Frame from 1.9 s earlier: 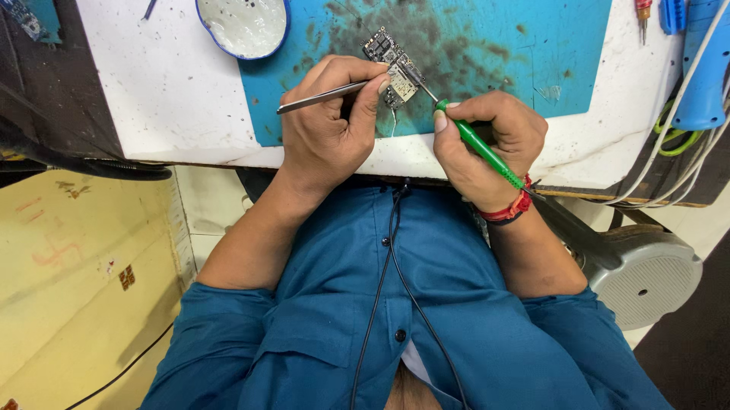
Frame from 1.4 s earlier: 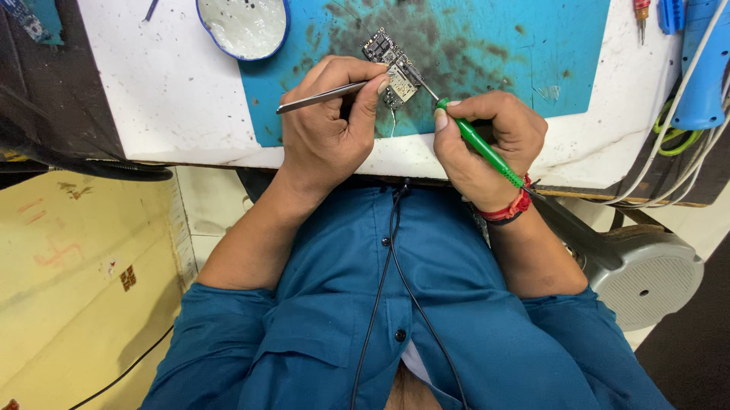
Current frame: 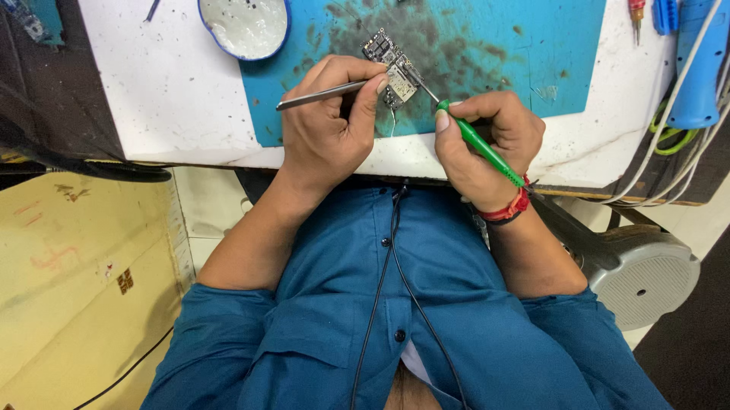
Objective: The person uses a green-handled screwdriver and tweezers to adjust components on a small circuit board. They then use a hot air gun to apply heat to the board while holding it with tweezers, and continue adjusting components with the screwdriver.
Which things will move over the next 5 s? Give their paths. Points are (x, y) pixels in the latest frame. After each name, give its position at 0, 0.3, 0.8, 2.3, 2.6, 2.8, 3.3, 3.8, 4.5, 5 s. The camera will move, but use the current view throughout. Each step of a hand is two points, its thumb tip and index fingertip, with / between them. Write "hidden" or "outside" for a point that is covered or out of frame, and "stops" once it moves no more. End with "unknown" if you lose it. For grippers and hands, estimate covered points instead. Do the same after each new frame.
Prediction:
left hand: (382, 75)/(377, 69) (383, 75)/(376, 69) (385, 75)/(378, 67) (391, 80)/(387, 74) (391, 82)/(386, 79) (391, 82)/(386, 79) (385, 88)/(376, 82) (380, 89)/(370, 83) stops
right hand: (444, 112)/(460, 109) (444, 113)/(461, 110) (444, 114)/(460, 111) outside unknown

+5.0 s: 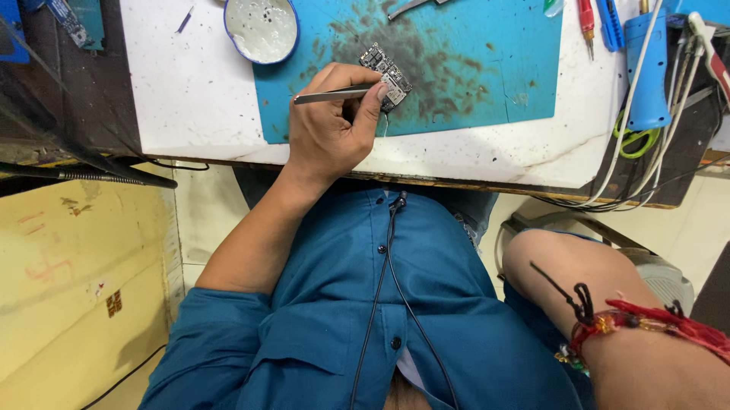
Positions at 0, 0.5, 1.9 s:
metal tweezers: (338, 95) (341, 116) (486, 144)
left hand: (384, 85)/(376, 83) (398, 120)/(389, 114) outside/(2, 133)
right hand: (524, 258)/(525, 236) (410, 172)/(425, 129) (456, 115)/(454, 100)

